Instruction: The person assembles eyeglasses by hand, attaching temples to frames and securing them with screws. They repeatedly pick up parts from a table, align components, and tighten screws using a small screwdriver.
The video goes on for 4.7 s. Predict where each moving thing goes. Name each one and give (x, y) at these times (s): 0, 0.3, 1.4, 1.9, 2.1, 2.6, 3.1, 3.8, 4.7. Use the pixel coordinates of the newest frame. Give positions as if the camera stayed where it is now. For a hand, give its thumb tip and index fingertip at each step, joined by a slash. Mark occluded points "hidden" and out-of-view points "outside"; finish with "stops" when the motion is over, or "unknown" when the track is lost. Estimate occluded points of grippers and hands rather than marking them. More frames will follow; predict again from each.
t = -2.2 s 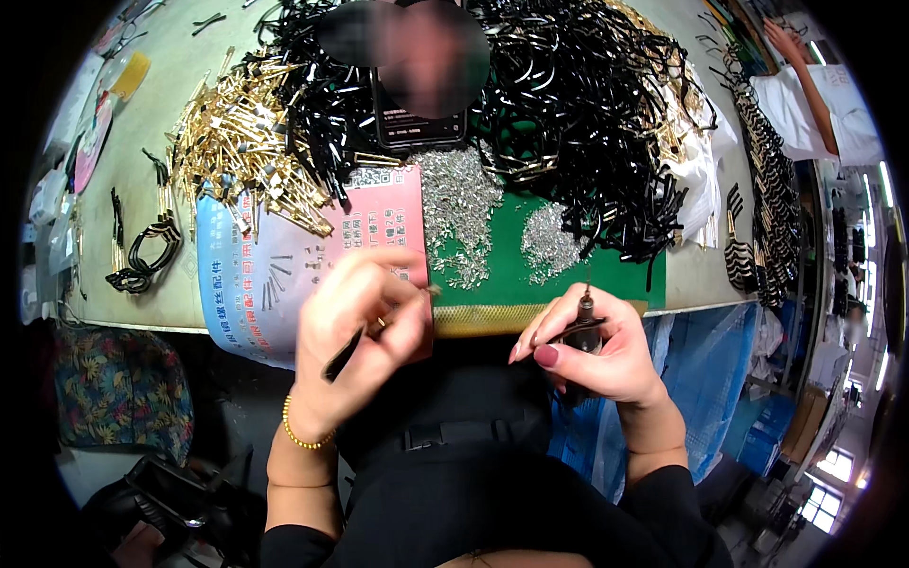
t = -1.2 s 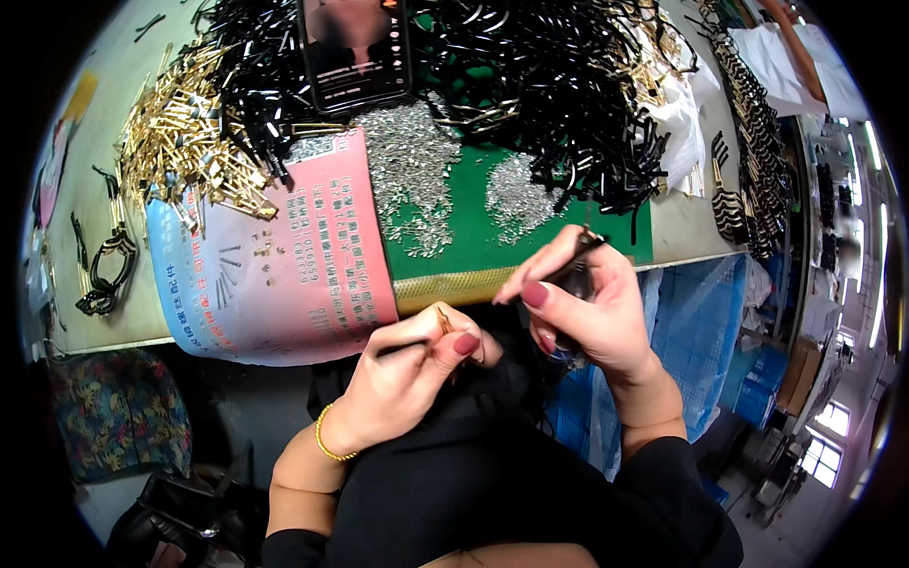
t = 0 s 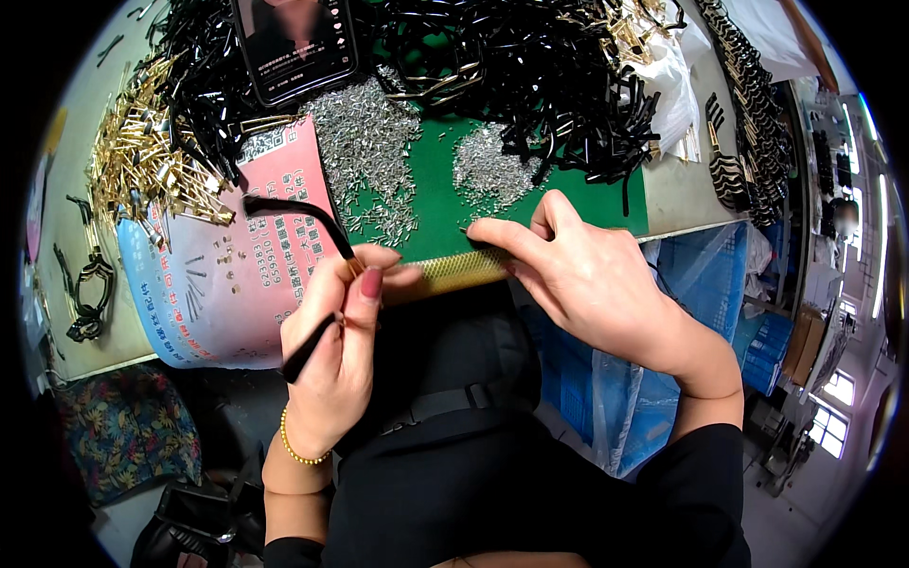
small dark electric screwdriver: hidden hidden (517, 325) (586, 62) outside (654, 35) (470, 199) (402, 203) (485, 246)
black and gold eyeglass temple: (315, 216) (323, 212) (394, 186) (338, 218) (218, 158) (98, 329) hidden hidden (150, 233)
black and gold eyeglass temple: (313, 344) (299, 321) (365, 327) (230, 274) (183, 252) (128, 395) (138, 384) (154, 367) (162, 319)
left hand: (371, 273)/(389, 259) (367, 259)/(388, 269) (393, 268)/(396, 241) (325, 269)/(327, 247) (225, 213)/(256, 202) (128, 331)/(139, 295) (286, 320)/(302, 279) (153, 303)/(166, 281) (206, 255)/(220, 214)
right hand: (524, 264)/(490, 229) (521, 259)/(485, 226) (449, 280)/(417, 240) (497, 253)/(496, 186) outside outside (447, 249)/(418, 211) (387, 239)/(354, 206) (476, 272)/(413, 238)

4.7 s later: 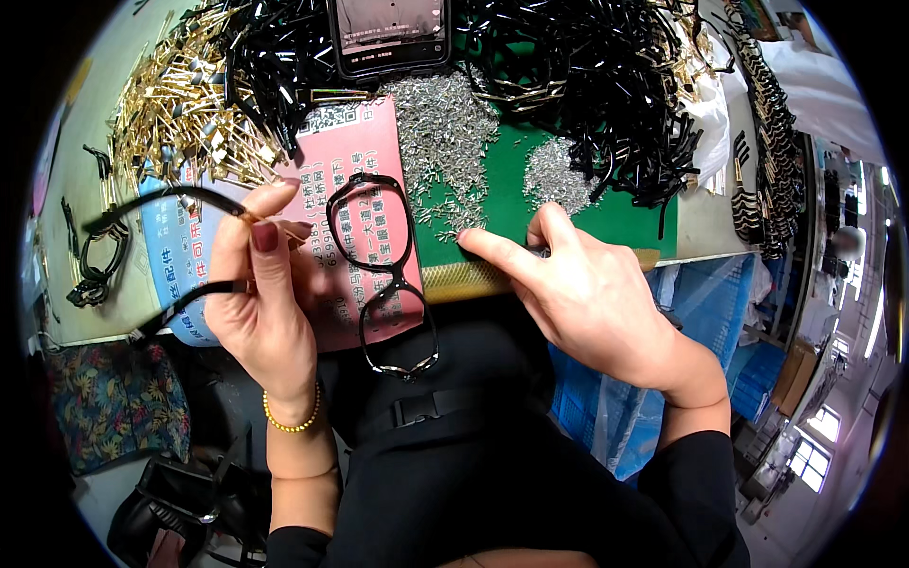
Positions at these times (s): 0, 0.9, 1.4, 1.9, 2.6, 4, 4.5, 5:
small dark electric screwdriver: (543, 253) (508, 260) (493, 253) (493, 247) (489, 251) (528, 255) hidden hidden
black eyeglass frame front: (384, 277) (378, 340) (385, 337) (391, 337) (390, 338) (347, 224) (355, 187) (353, 191)
black and gold eyeglass temple: (192, 193) (318, 158) (360, 190) (355, 155) (352, 149) (293, 48) (266, 38) (236, 54)
black and gold eyeglass temple: (196, 294) (308, 191) (349, 199) (345, 191) (338, 188) (279, 487) (304, 387) (329, 404)
left hand: (260, 227)/(276, 184) (357, 220)/(364, 200) (368, 255)/(390, 230) (375, 224)/(380, 208) (378, 223)/(381, 201) (331, 359)/(308, 369) (372, 318)/(355, 311) (369, 323)/(365, 316)
right hand: (528, 276)/(475, 237) (506, 289)/(426, 247) (501, 280)/(423, 246) (490, 270)/(406, 230) (480, 267)/(413, 236) (535, 275)/(461, 229) (493, 313)/(415, 273) (483, 310)/(407, 279)

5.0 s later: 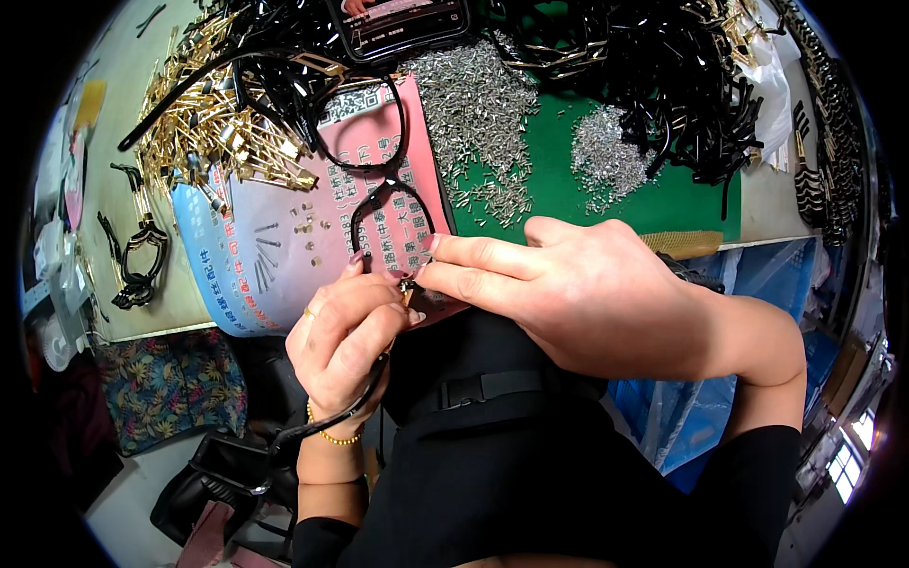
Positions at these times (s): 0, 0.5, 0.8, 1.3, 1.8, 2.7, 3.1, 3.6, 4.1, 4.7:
small dark electric screwdriver: hidden hidden hidden (646, 245) (595, 235) (668, 202) (741, 204) (699, 72) (775, 241) (665, 294)
black eyeglass frame front: (384, 177) (386, 179) (386, 173) (385, 174) (191, 347) (122, 284) (129, 275) (137, 264) stops
black and gold eyeglass temple: (234, 60) (232, 58) (236, 68) (245, 75) (181, 127) (120, 198) (125, 194) (131, 189) stops
black and gold eyeglass temple: (362, 398) (355, 377) (354, 363) (365, 365) (249, 328) (104, 257) (106, 253) stops
gold temple with black tip: hidden hidden hidden hidden hidden hidden hidden hidden (287, 188) (507, 290)
left hand: (409, 313)/(402, 307) (395, 298)/(394, 296) (405, 295)/(392, 291) (396, 299)/(380, 300) (207, 334)/(192, 309) (156, 218)/(126, 206) (273, 157)/(243, 155) (235, 196)/(212, 165) (360, 225)/(348, 221) (510, 315)/(540, 264)
right hand: (531, 299)/(446, 268) (527, 299)/(446, 268) (522, 300)/(449, 271) (486, 288)/(456, 258) (568, 252)/(538, 230) (640, 203)/(632, 189) (726, 197)/(725, 184) (684, 84)/(712, 89) (743, 215)/(735, 172) (599, 309)/(607, 289)

